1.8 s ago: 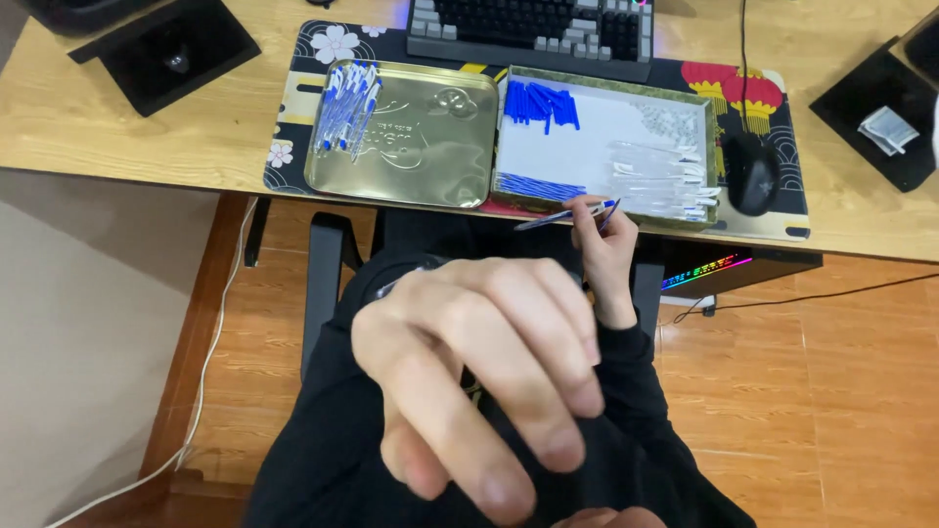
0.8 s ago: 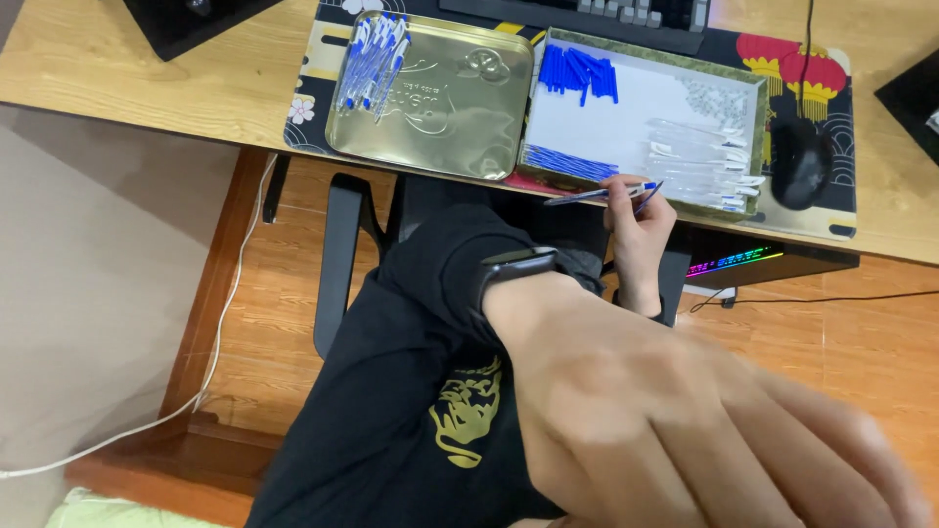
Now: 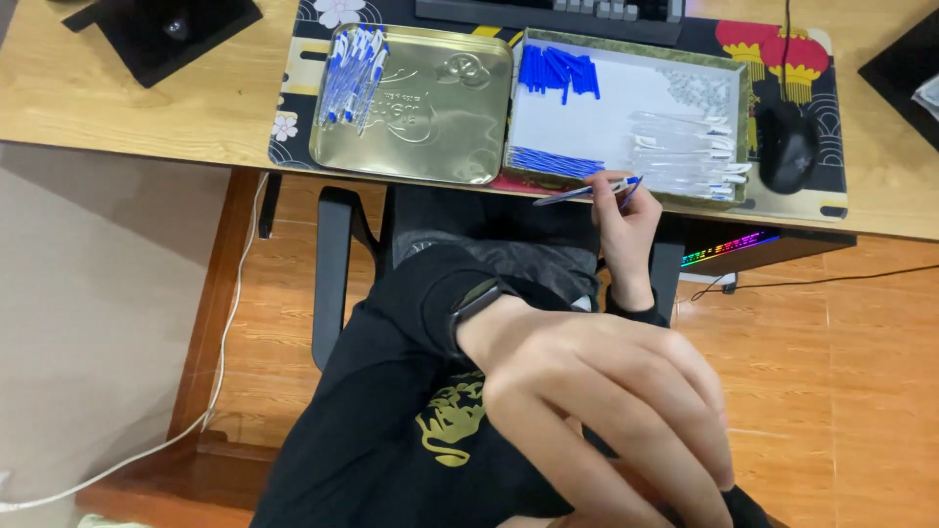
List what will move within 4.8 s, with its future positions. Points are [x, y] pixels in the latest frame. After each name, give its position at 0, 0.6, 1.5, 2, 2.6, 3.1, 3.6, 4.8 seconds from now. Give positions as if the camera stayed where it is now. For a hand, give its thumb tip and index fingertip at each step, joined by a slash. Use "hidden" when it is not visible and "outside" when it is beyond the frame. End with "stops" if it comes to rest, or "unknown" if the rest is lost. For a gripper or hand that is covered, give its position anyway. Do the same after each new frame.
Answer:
thin blue ink refill: [631, 192] [632, 194] [620, 185] [628, 185] [603, 203] [593, 216] [580, 225] [625, 196]
clear pen barrel with white clip: [582, 191] [587, 192] [574, 189] [561, 179] [535, 172] [534, 180] [538, 181] [548, 209]
left hand: [582, 523]/outside [623, 513]/outside [560, 214]/[569, 195] [554, 194]/[564, 186] [521, 169]/[541, 166] [532, 174]/[534, 158] [534, 178]/[528, 155] [559, 212]/[551, 203]
right hand: [598, 177]/[587, 185] [602, 177]/[588, 183] [593, 177]/[581, 163] [615, 175]/[586, 179] [573, 184]/[558, 175] [565, 188]/[550, 175] [552, 197]/[543, 179] [574, 195]/[577, 186]

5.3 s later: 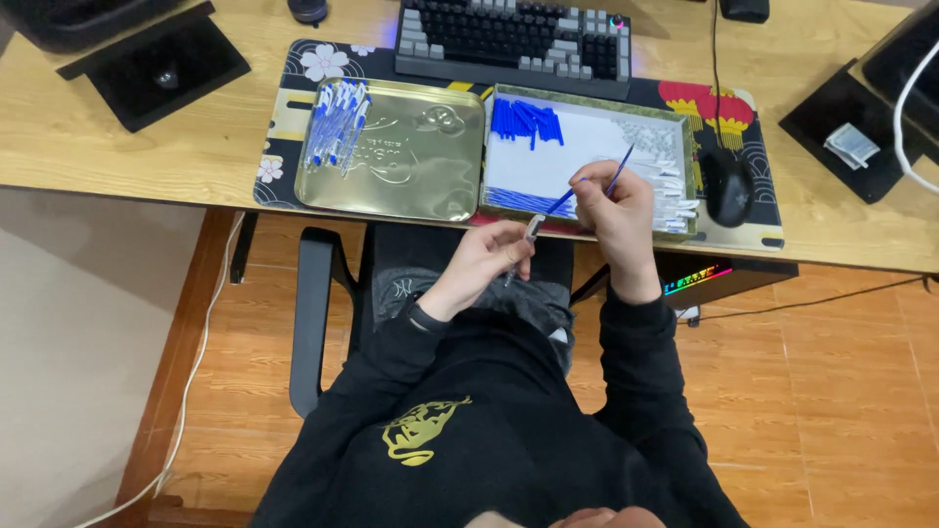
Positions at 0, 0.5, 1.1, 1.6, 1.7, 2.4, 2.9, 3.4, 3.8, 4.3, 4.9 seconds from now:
thin blue ink refill: [619, 169] [571, 88] [570, 85] [574, 73] [582, 72] [531, 219] [616, 131] [651, 136] [653, 167] [599, 174] [604, 120]
clear pen barrel with white clip: [525, 242] [518, 236] [494, 223] [497, 226] [503, 220] [516, 224] [585, 126] [630, 142] [636, 178] hidden hidden
blue pen plunger: [560, 201] [553, 115] [556, 116] hidden hidden hidden hidden hidden hidden hidden hidden
thin blue ink refill: hidden hidden hidden hidden hidden hidden [538, 206] [508, 175] [505, 173] [543, 199] [509, 173]
left hand: [531, 242]/[534, 236] [526, 234]/[530, 223] [502, 215]/[507, 208] [504, 216]/[506, 192] [505, 216]/[506, 183] [478, 200]/[490, 191] [519, 231]/[532, 231] [499, 213]/[510, 210] [497, 210]/[508, 206] [520, 225]/[529, 222] [491, 206]/[504, 203]
right hand: [573, 180]/[574, 180] [553, 96]/[560, 122] [561, 101]/[561, 104] [565, 82]/[565, 89] [572, 77]/[583, 102] [503, 224]/[493, 205] [567, 140]/[562, 133] [630, 152]/[634, 150] [649, 184]/[651, 177] [573, 186]/[559, 173] [600, 134]/[604, 144]

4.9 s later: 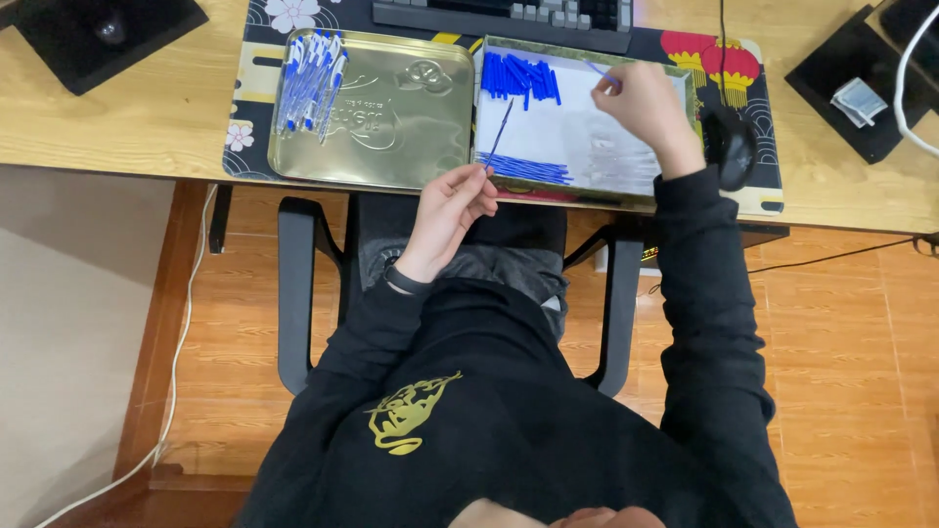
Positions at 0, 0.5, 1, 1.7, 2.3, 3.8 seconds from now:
thin blue ink refill: [602, 73] [634, 53] [495, 139] [521, 131] [547, 133] [575, 187]
thin blue ink refill: [499, 136] [503, 139] [500, 170] [520, 162] hidden hidden
left hand: [481, 174]/[494, 170] [485, 177]/[498, 173] [495, 184]/[508, 176] [506, 195]/[516, 176] [341, 104]/[340, 96] [524, 213]/[533, 204]
right hand: [597, 89]/[601, 100] [631, 65]/[641, 74] [494, 152]/[485, 143] [518, 143]/[519, 143] [532, 138]/[528, 142] [541, 186]/[538, 177]

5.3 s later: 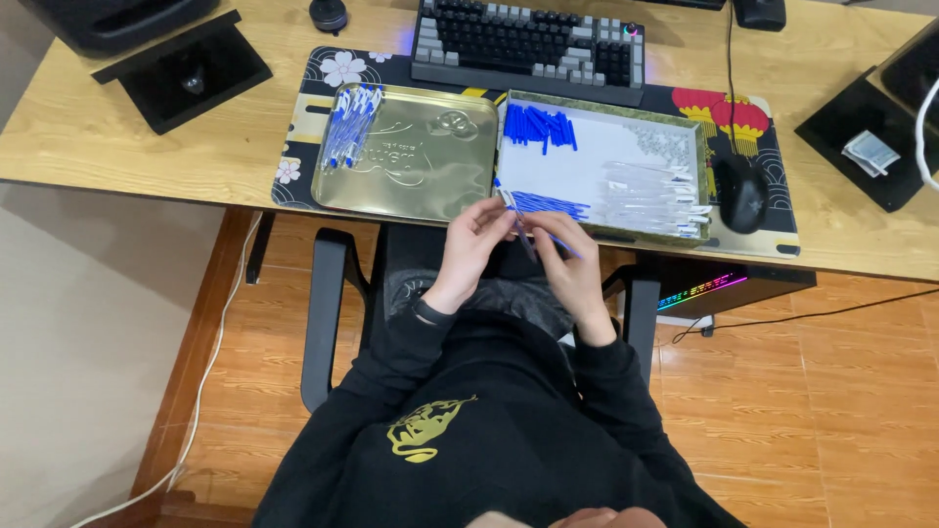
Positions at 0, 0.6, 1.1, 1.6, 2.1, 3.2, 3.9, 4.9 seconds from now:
thin blue ink refill: [560, 243] [600, 220] [589, 226] [621, 122] [589, 89] [552, 241] [707, 139] [641, 117]
clear pen barrel with white clip: [519, 226] [522, 240] [530, 239] [536, 247] [536, 241] [535, 243] [684, 116] [644, 113]
thin blue ink refill: hidden hidden hidden hidden hidden hidden [559, 218] [553, 195]
left hand: [513, 214]/[510, 199] [538, 236]/[530, 220] [538, 245]/[527, 233] [545, 251]/[543, 241] [544, 247]/[539, 240] [512, 217]/[514, 197] [541, 246]/[552, 242] [536, 231]/[545, 228]
right hand: [535, 227]/[523, 215] [584, 215]/[561, 200] [546, 226]/[548, 219] [587, 121]/[585, 127] [576, 104]/[595, 125] [542, 250]/[525, 227] [659, 127]/[661, 127] [642, 140]/[653, 146]

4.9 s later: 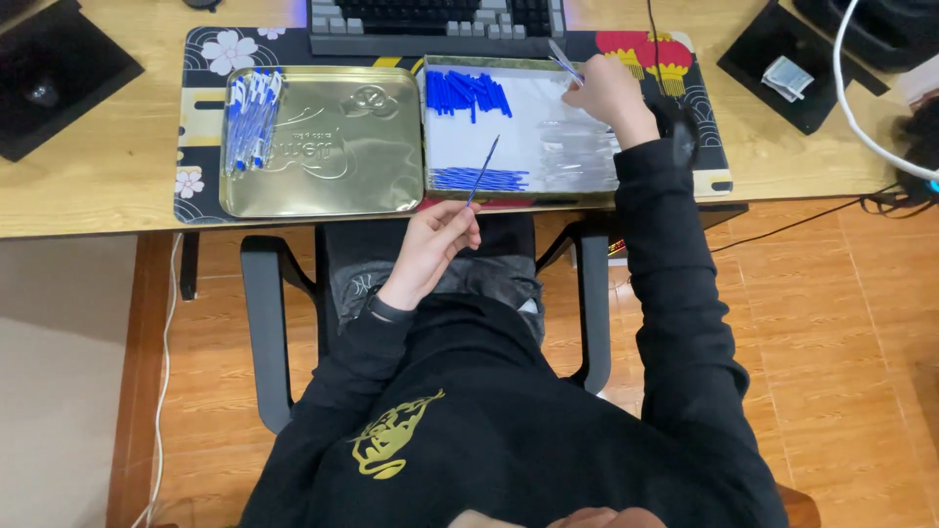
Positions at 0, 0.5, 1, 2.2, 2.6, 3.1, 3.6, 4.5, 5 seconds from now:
thin blue ink refill: [565, 69] [457, 173] [467, 154] [611, 121] [604, 127] [536, 214] [510, 256] [506, 265] [541, 217]
clear pen barrel with white clip: [568, 65] [463, 155] [477, 159] [589, 151] [585, 156] hidden hidden hidden hidden
thin blue ink refill: [483, 172] [446, 181] [476, 175] hidden hidden hidden hidden hidden hidden
left hand: [471, 213]/[481, 208] [455, 209]/[469, 207] [467, 235]/[466, 205] [468, 240]/[466, 223] [462, 220]/[459, 212] [466, 214]/[453, 155] [469, 230]/[458, 113] [476, 229]/[503, 138] [476, 217]/[490, 129]
right hand: [569, 93]/[581, 98] [450, 182]/[439, 174] [480, 164]/[477, 162] [604, 147]/[608, 145] [597, 153]/[601, 152] [488, 198]/[472, 186] [482, 225]/[447, 211] [498, 201]/[511, 207] [493, 199]/[492, 200]

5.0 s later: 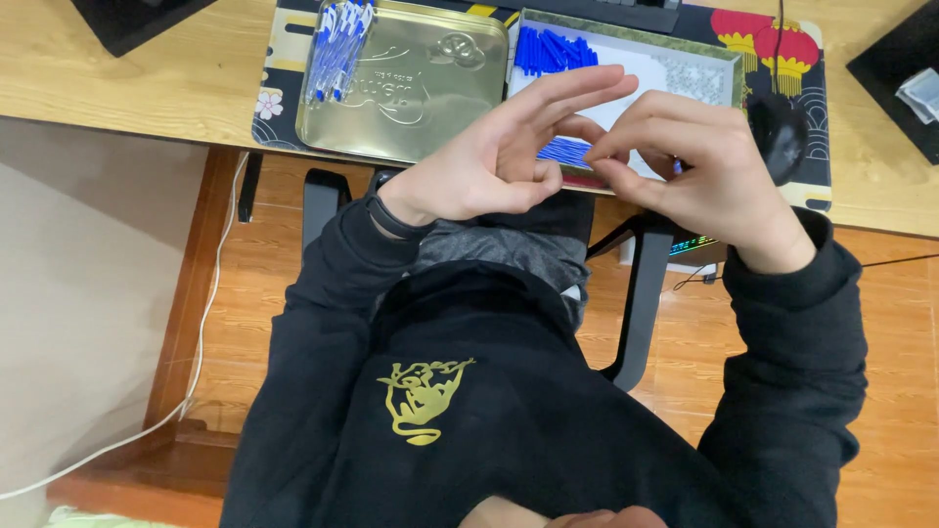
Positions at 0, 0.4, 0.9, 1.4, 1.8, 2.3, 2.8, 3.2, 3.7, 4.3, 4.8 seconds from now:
thin blue ink refill: [641, 191] [692, 148] [675, 161] [713, 166] [681, 173] [677, 173] [619, 175] [606, 187] [602, 194] [591, 205] [571, 220]
blue and white click pen: hidden hidden hidden hidden hidden hidden [557, 167] [544, 157] [518, 148] [516, 163] [524, 159]
left hand: [572, 177]/[615, 80] [586, 161]/[604, 104] [502, 163]/[509, 163] [353, 102]/[384, 74] [349, 68]/[347, 56] [330, 78]/[342, 28] [534, 203]/[548, 167] [537, 179]/[545, 160] [515, 155]/[533, 151] [515, 157]/[522, 143] [522, 159]/[520, 141]
right hand: [594, 162]/[592, 162] [603, 147]/[595, 140] [607, 165]/[597, 162] [671, 157]/[655, 189] [662, 180]/[642, 200] [657, 182]/[639, 203] [613, 169]/[571, 182] [568, 183]/[562, 170] [566, 176]/[555, 163] [557, 178]/[549, 163] [537, 185]/[535, 170]

